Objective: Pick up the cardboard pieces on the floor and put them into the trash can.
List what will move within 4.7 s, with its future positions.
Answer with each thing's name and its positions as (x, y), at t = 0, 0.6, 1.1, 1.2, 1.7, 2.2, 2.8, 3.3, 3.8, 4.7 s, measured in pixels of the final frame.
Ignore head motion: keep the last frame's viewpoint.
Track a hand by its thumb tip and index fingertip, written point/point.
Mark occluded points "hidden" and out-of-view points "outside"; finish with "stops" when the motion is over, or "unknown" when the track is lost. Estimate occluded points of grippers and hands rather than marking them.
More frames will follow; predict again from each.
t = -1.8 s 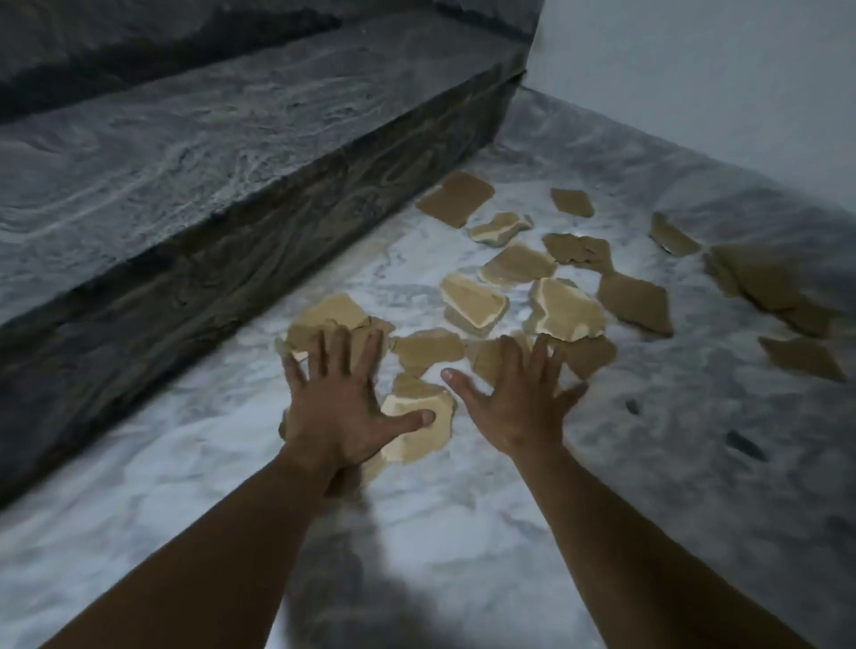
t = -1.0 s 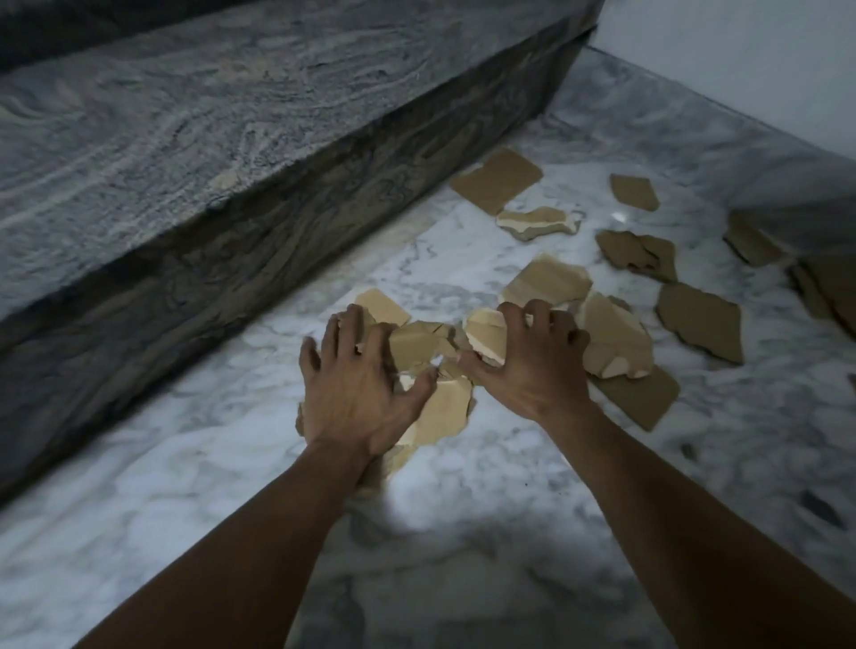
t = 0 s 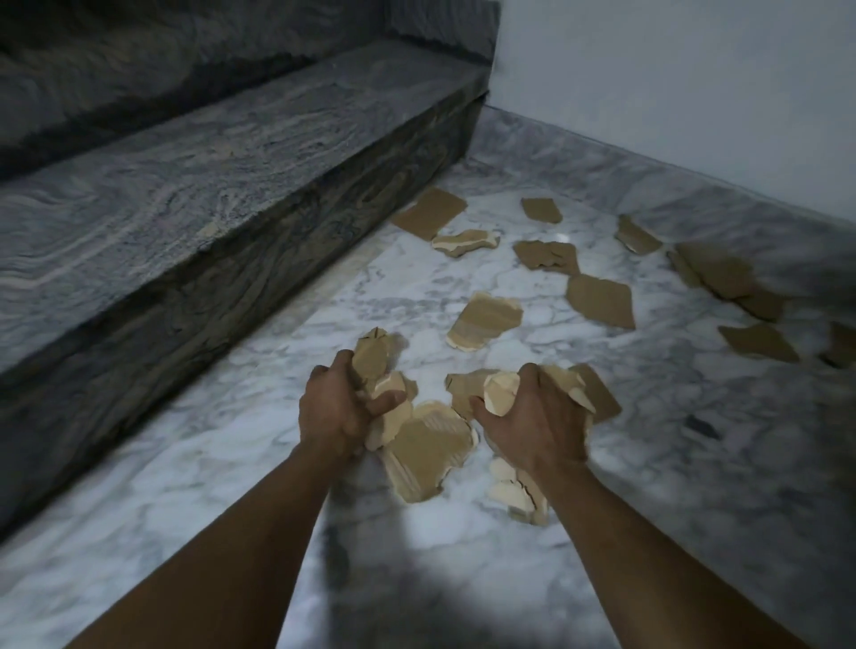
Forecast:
bunch of torn cardboard pieces: (377, 388) (813, 314) outside outside hidden hidden hidden hidden hidden hidden
bunch of torn brown and cream cardboard pieces: (522, 408) outside outside outside hidden hidden hidden hidden hidden hidden
bunch of torn cardboard pieces: (439, 221) (439, 221) (439, 221) (439, 221) (439, 221) (439, 221) (439, 221) (442, 241) (444, 248) (534, 343)
bunch of large cardboard pieces: (428, 451) (428, 451) (428, 451) (428, 451) (428, 451) (532, 414) (549, 326) (530, 265) (535, 284) (696, 398)
left hand: (404, 392)/(365, 370) outside/(833, 180) outside outside (768, 361)/(705, 320) (503, 336)/(489, 302) (498, 272)/(475, 214) (489, 239)/(451, 228) (474, 243)/(461, 230) (574, 336)/(540, 307)
right hand: (473, 398)/(521, 383) outside outside outside outside (506, 409)/(580, 364) (525, 323)/(576, 286) (507, 259)/(549, 234) (514, 256)/(549, 242) (703, 337)/(753, 338)

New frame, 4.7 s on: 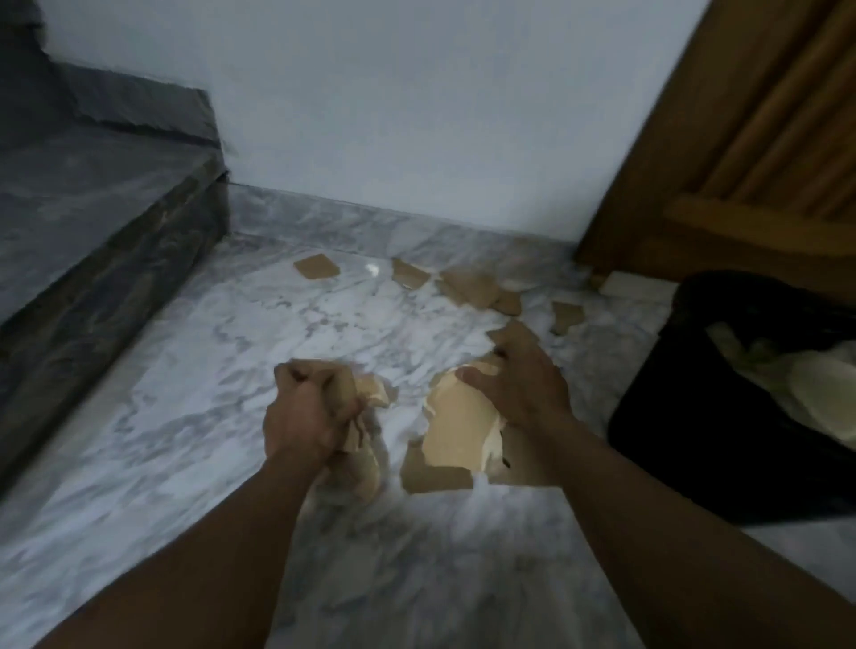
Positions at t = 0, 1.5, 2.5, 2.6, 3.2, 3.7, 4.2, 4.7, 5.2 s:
bunch of small cardboard pieces: (317, 266) (317, 266) (317, 266) (317, 266) (380, 286) (388, 302) (393, 313) (392, 376) (389, 423)
stack of brown cardboard pieces: (476, 289) (476, 289) (477, 291) (471, 290) (458, 291) (462, 305) (468, 332) (489, 410) (513, 485)
left hand: (367, 397)/(333, 378) (511, 392)/(480, 358) (416, 289)/(362, 244) (413, 286)/(366, 243) (411, 287)/(403, 278) (419, 299)/(396, 274) (414, 306)/(403, 285) (419, 376)/(377, 342) (416, 430)/(373, 406)
right hand: (458, 366)/(495, 349) (634, 267)/(633, 254) (479, 287)/(510, 273) (462, 284)/(491, 269) (437, 278)/(480, 268) (441, 290)/(474, 270) (442, 318)/(461, 305) (464, 384)/(494, 366) (484, 459)/(532, 425)

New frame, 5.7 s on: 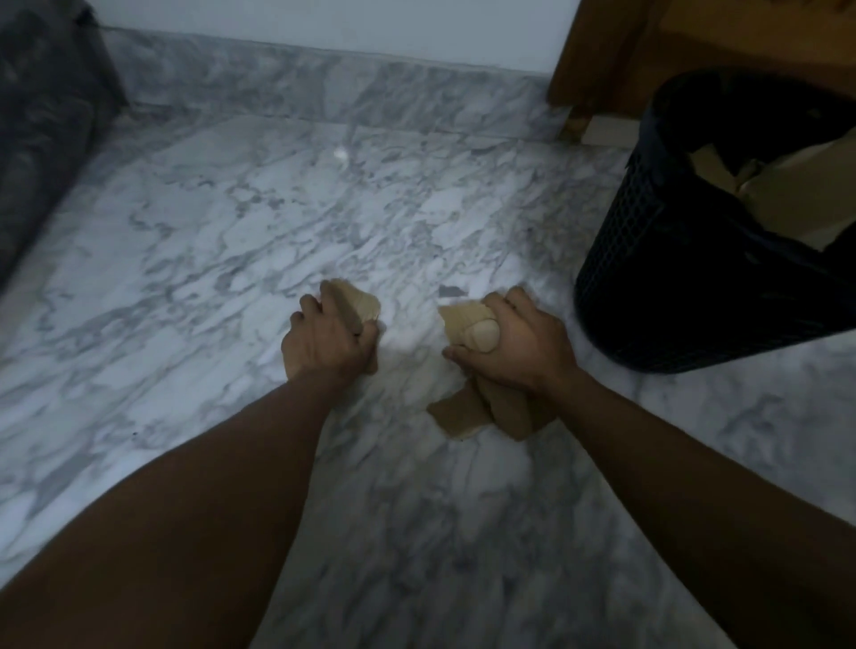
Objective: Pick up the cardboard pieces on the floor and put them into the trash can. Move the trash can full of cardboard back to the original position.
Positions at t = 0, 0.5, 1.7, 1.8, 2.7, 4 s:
bunch of small cardboard pieces: (350, 314) (370, 367) (781, 161) (741, 219) hidden hidden
stack of brown cardboard pieces: (488, 371) (498, 472) outside (836, 249) hidden hidden
left hand: (377, 317)/(323, 281) (407, 376)/(354, 326) outside/(800, 72) (802, 82)/(751, 58) (729, 60)/outside unknown
right hand: (445, 354)/(481, 314) (449, 470)/(502, 433) outside outside outside unknown

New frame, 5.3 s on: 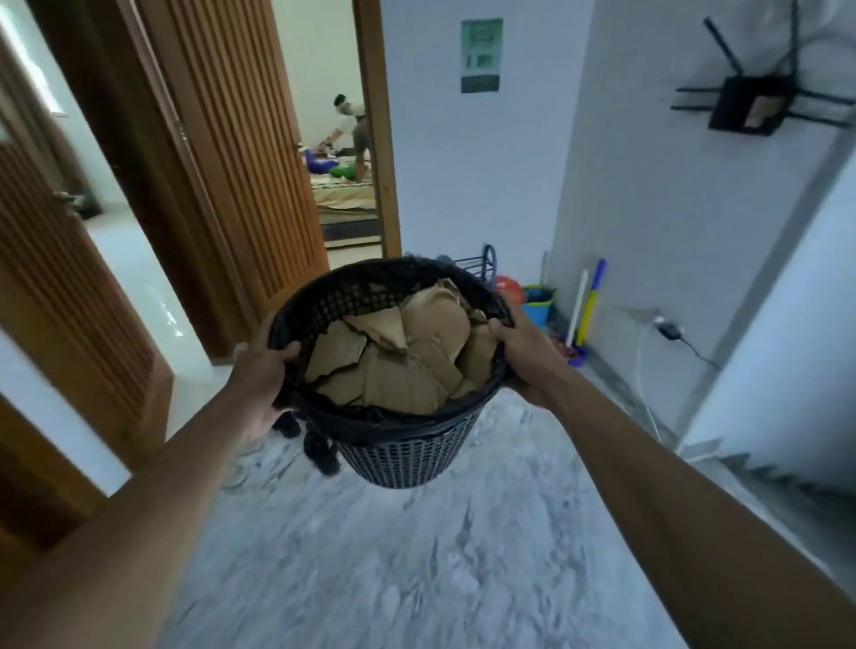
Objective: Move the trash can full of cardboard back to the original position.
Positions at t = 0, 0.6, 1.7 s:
black mesh trash can with liner: (395, 372) (395, 372) (591, 389)
left hand: (296, 344)/(286, 308) (473, 253)/(480, 233) (573, 361)/(583, 348)
right hand: (489, 321)/(495, 289) (582, 269)/(598, 254) (617, 392)/(629, 381)

